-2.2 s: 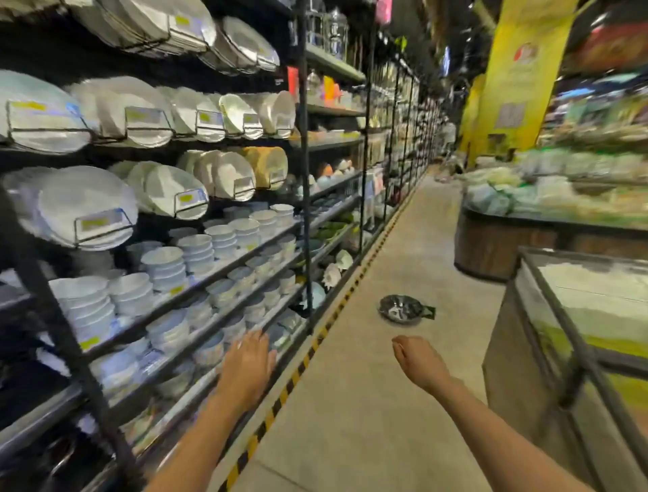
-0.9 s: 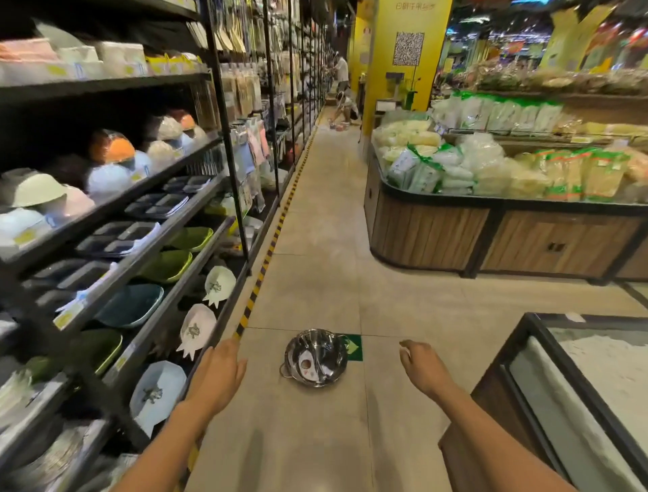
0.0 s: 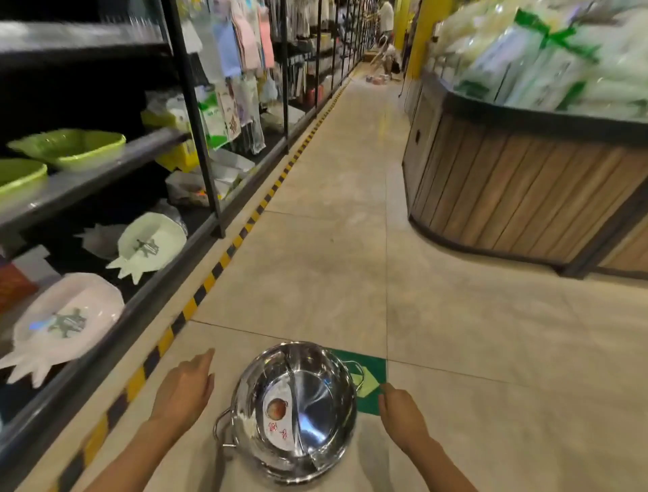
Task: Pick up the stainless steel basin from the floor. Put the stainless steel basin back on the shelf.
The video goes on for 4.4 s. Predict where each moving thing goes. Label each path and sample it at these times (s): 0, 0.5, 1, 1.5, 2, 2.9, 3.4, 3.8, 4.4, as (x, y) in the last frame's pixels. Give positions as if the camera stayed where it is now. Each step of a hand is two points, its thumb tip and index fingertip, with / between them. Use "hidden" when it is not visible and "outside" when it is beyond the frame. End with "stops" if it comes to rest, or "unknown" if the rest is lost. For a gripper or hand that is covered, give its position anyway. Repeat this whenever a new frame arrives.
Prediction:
divided stainless steel basin: (294, 411) (293, 417) (294, 412) (290, 300) outside hidden hidden hidden hidden
left hand: (211, 375)/(209, 347) (240, 396)/(236, 383) (237, 396)/(243, 382) (210, 295)/(219, 276) outside unknown
right hand: (384, 395)/(379, 395) (345, 416)/(352, 399) (353, 413)/(348, 403) (372, 288)/(366, 292) outside unknown

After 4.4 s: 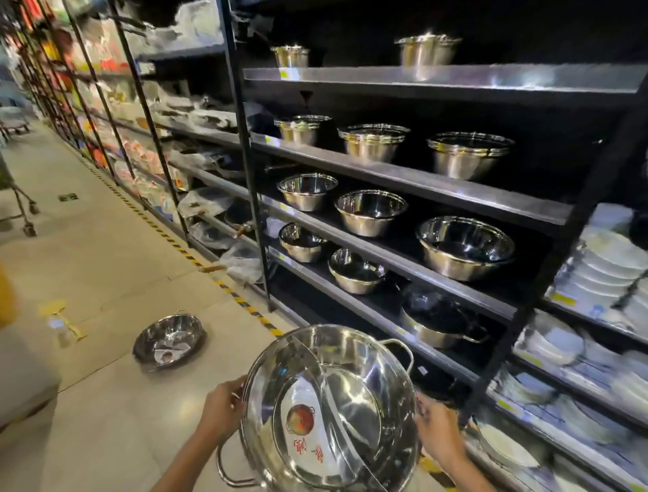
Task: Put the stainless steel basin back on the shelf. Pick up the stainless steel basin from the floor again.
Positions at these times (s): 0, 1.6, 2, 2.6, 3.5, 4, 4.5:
divided stainless steel basin: (330, 416) hidden hidden (352, 329) (353, 330) (340, 323) (340, 323)

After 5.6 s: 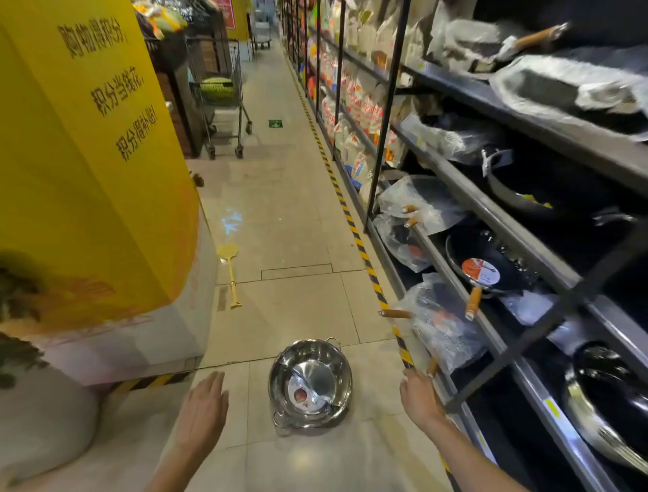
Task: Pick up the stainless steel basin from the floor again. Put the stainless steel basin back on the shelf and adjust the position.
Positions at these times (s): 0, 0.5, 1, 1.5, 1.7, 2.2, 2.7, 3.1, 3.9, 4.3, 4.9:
divided stainless steel basin: (310, 383) (310, 383) (308, 387) (308, 384) (310, 374) (333, 375) (409, 431) (469, 470) (522, 472) (533, 452) (529, 448)
left hand: (225, 393)/(218, 373) (263, 356)/(260, 347) (274, 372)/(273, 368) (275, 372)/(277, 361) (277, 360)/(280, 355) (294, 348)/(300, 335) (361, 366)/(376, 352) (434, 397)/(447, 390) (517, 413)/(507, 410) (523, 399)/(526, 394) (535, 408)/(533, 400)
right hand: (407, 381)/(406, 372) (358, 364)/(357, 359) (348, 384)/(350, 380) (351, 383)/(350, 382) (355, 379)/(353, 377) (394, 390)/(393, 389) outside outside outside outside outside

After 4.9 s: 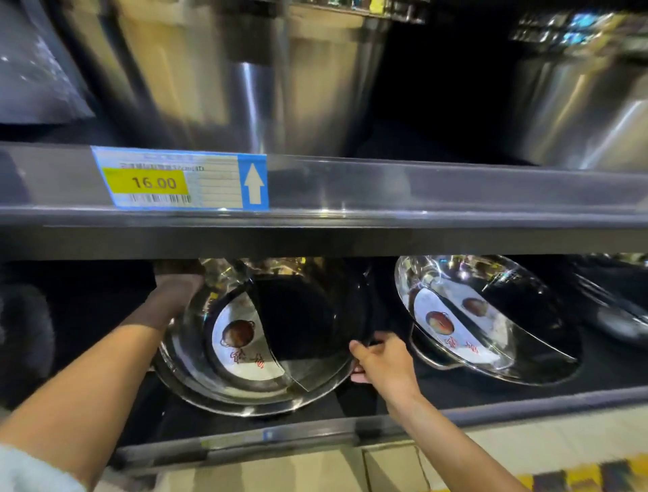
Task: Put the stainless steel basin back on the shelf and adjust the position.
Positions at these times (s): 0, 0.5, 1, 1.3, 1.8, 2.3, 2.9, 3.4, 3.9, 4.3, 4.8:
divided stainless steel basin: (488, 318) (488, 318) (488, 318) (488, 318) (488, 318) (488, 318) (501, 314) (496, 305) (493, 305) (491, 303) (489, 300)
divided stainless steel basin: (263, 333) (270, 320) (275, 324) (275, 325) (259, 318) (252, 323) stops
left hand: (204, 279)/(192, 276) (183, 388)/(152, 364) (189, 357)/(151, 326) (188, 360)/(156, 329) (172, 355)/(147, 329) (318, 339)/(299, 325) (517, 368)/(452, 346) (452, 340)/(437, 316) (437, 332)/(414, 298) (430, 330)/(403, 292) (427, 332)/(399, 297)
right hand: (353, 344)/(365, 336) (367, 303)/(367, 293) (358, 349)/(363, 326) (359, 356)/(375, 315) (349, 342)/(363, 314) (506, 305)/(490, 300) (558, 300)/(561, 286) (573, 316)/(560, 292) (569, 325)/(564, 299) (571, 327)/(569, 302) (572, 325)/(570, 300)

